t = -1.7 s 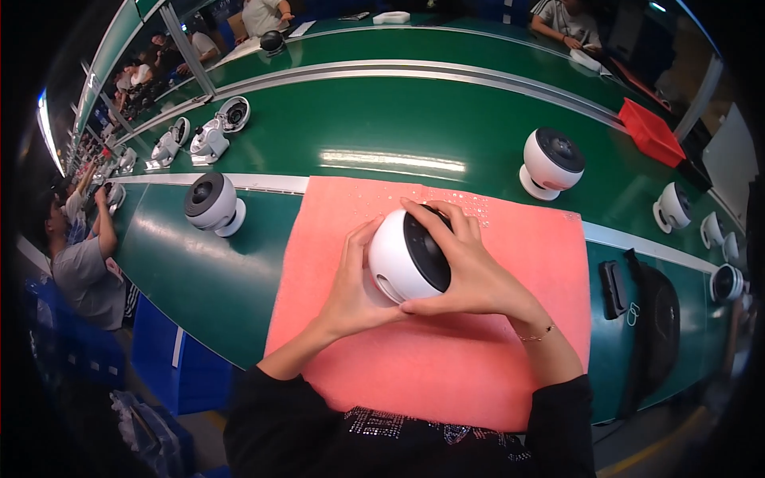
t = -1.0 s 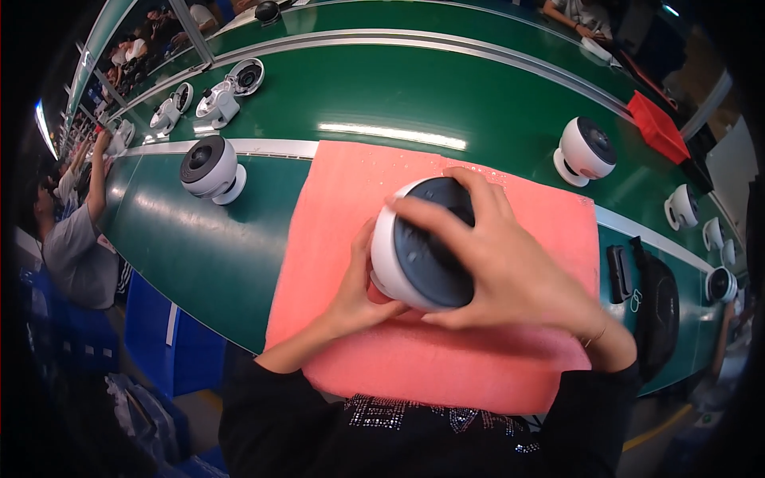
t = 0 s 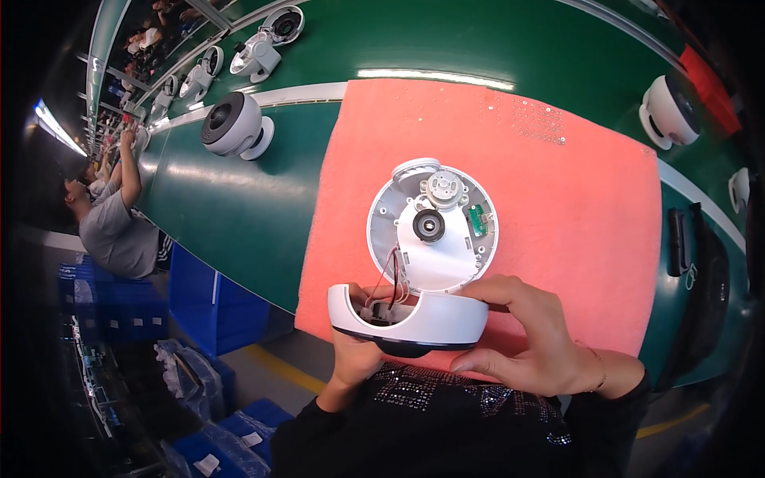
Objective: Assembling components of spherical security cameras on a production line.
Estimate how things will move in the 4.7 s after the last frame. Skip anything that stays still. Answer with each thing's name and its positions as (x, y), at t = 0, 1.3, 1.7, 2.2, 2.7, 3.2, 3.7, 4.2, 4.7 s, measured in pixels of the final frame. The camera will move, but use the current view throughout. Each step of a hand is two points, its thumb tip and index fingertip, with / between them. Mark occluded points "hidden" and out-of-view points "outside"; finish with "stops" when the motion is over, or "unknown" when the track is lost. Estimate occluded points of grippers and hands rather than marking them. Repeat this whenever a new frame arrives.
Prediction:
white spherical camera with black face: (424, 257) (434, 263) (431, 263) (413, 266) (370, 227) (424, 225) (435, 233) (453, 176) hidden
left hand: (408, 329)/(370, 299) (412, 355)/(380, 324) (399, 359)/(361, 306) (386, 329)/(362, 260) (380, 274)/(383, 249) (403, 278)/(364, 255) (395, 281)/(359, 252) (411, 263)/(401, 175) (433, 87)/(423, 35)
right hand: (453, 367)/(455, 288) (455, 366)/(471, 320) (448, 359)/(467, 285) (466, 285)/(471, 217) (476, 252)/(471, 170) (474, 233)/(498, 208) (474, 217)/(509, 222) (446, 247)/(466, 159) (510, 78)/(543, 23)

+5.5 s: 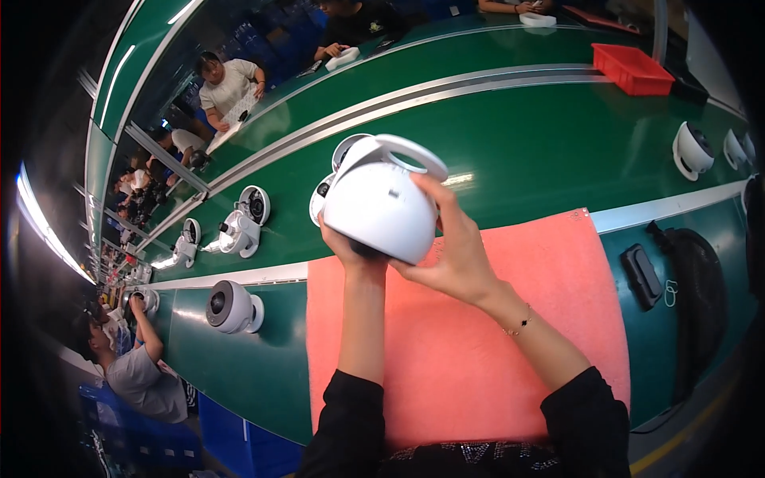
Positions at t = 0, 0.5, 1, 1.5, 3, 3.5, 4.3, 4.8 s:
white spherical camera with black face: (382, 203) (510, 151) (525, 165) stops
white spherical camera with black face: (325, 197) (362, 191) (375, 183) (415, 266) (410, 402) (389, 389) (354, 394) (300, 370)
left hand: (323, 203)/(349, 174) (362, 193)/(350, 207) (342, 193)/(347, 194) (376, 227)/(388, 217) (394, 447)/(365, 430) (365, 410)/(338, 405) (340, 406)/(315, 395) (316, 411)/(293, 323)
right hand: (396, 262)/(417, 174) (547, 146)/(514, 156) (468, 200)/(480, 180) (539, 332)/(540, 329) (437, 427)/(463, 398) (403, 350)/(449, 357) (350, 397)/(343, 347) (305, 397)/(319, 305)

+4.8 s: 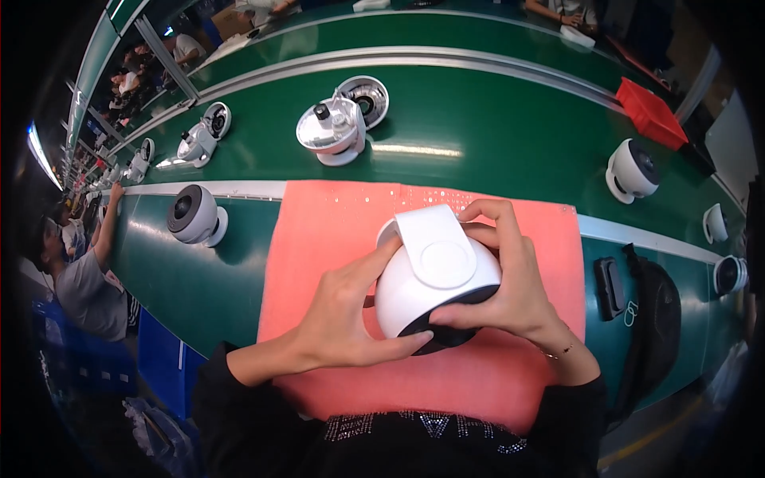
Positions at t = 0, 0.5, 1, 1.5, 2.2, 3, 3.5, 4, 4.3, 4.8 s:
white spherical camera with black face: (435, 282) (417, 105) (470, 111) (531, 137) stops
white spherical camera with black face: (336, 125) (336, 125) (336, 125) (374, 120) (393, 290) (395, 316) (373, 329) (372, 320) (385, 324) (386, 319)
left hand: (422, 336)/(407, 231) (316, 126)/(365, 113) (376, 115)/(416, 117) (347, 126)/(349, 132) (438, 253)/(432, 262) (352, 361)/(341, 333) (355, 339)/(365, 305) (361, 367)/(347, 305) (361, 364)/(328, 324) (357, 342)/(330, 317)
right hand: (428, 315)/(461, 216) (386, 193)/(463, 102) (447, 148)/(484, 117) (504, 142)/(492, 147) (493, 372)/(502, 334) (465, 318)/(462, 293) (430, 357)/(440, 297) (421, 348)/(435, 314) (429, 358)/(444, 325) (423, 293)/(455, 313)

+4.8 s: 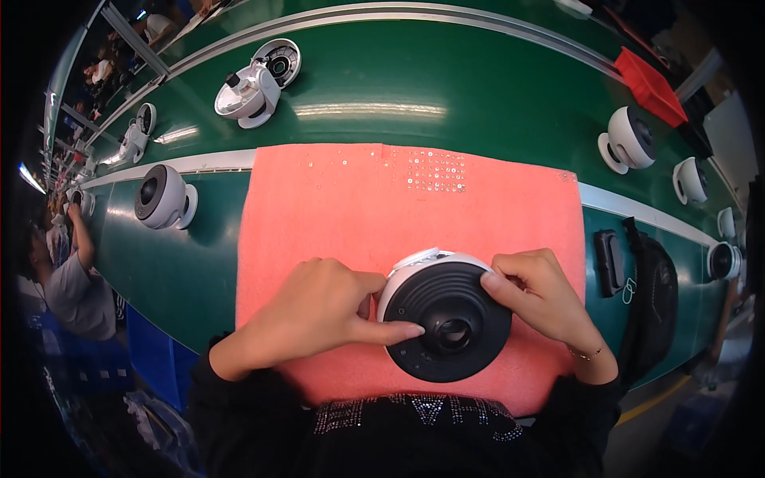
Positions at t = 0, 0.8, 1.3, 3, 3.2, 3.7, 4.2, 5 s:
white spherical camera with black face: (445, 315) (379, 312) (355, 302) (283, 83) (277, 86) (265, 103) (252, 108) (246, 125)
left hand: (404, 339)/(367, 311) (350, 328)/(306, 313) (322, 308)/(291, 293) (219, 88)/(269, 66) (211, 91)/(261, 65) (190, 100)/(235, 74) (169, 113)/(215, 79) (185, 110)/(218, 98)
right hand: (476, 280)/(504, 298) (388, 337)/(393, 287) (353, 287)/(366, 238) (258, 135)/(313, 47) (257, 144)/(299, 52) (243, 168)/(270, 81) (237, 166)/(281, 84) (215, 167)/(247, 102)

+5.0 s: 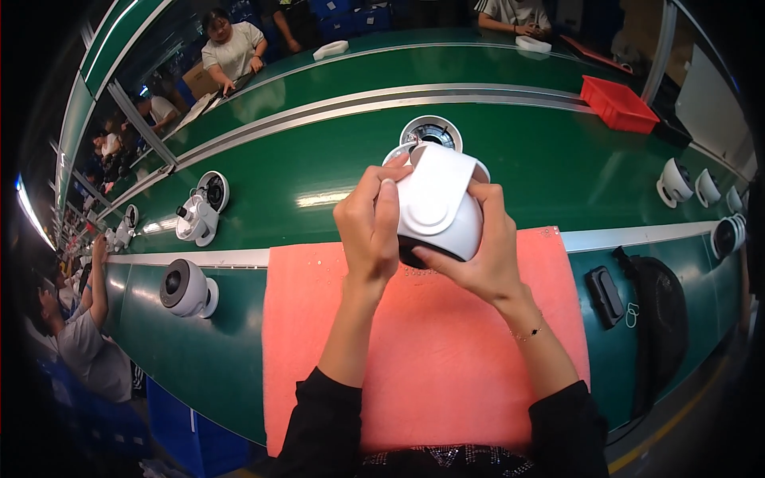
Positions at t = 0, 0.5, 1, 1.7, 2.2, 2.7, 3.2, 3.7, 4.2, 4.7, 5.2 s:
white spherical camera with black face: (433, 207) (415, 222) (403, 211) (452, 191) (444, 195) (289, 237) (191, 294) stops
white spherical camera with black face: (428, 140) (428, 140) (428, 140) (428, 140) (428, 140) (428, 140) (431, 162) (268, 326) (202, 348) (219, 362) (264, 375)
left hand: (384, 178)/(407, 172) (326, 179)/(374, 191) (292, 197)/(344, 179) (294, 197)/(350, 182) (296, 185)/(338, 181) (214, 243)/(243, 226) (198, 326)/(213, 316) (254, 334)/(305, 345) (221, 380)/(274, 358) (230, 361)/(264, 339) (241, 389)/(245, 339)
right hand: (418, 251)/(465, 183) (381, 255)/(428, 198) (352, 252)/(415, 186) (474, 159)/(431, 153) (433, 164)/(404, 165) (427, 179)/(432, 192) (457, 184)/(476, 180) (405, 290)/(397, 291) (268, 435)/(239, 381) (281, 463)/(294, 380) (332, 471)/(354, 429)

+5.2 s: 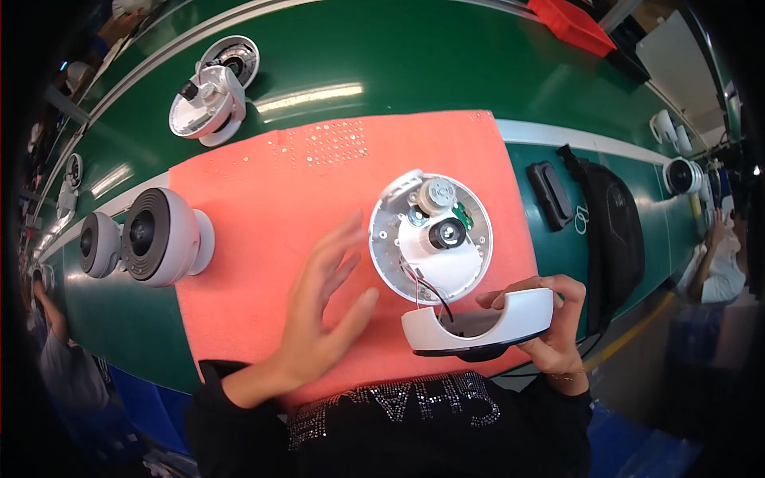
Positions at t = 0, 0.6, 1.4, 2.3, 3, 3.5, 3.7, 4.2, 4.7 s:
white spherical camera with black face: (442, 257) (413, 280) (379, 332) hidden hidden hidden (117, 454) (213, 396) (219, 391)
left hand: (377, 301)/(359, 234) (393, 399)/(388, 352) (370, 417)/(362, 382) (303, 435)/(267, 375) (192, 374)/(234, 349) (230, 366)/(207, 288) (216, 364)/(200, 293) (215, 410)/(217, 389) (227, 444)/(193, 388)
right hand: (504, 337)/(530, 275) (469, 397)/(509, 326) (442, 424)/(474, 372) (402, 446)/(418, 362) (360, 425)/(364, 281) (363, 451)/(334, 395) (328, 436)/(330, 343) (305, 450)/(297, 358) (286, 455)/(280, 380)

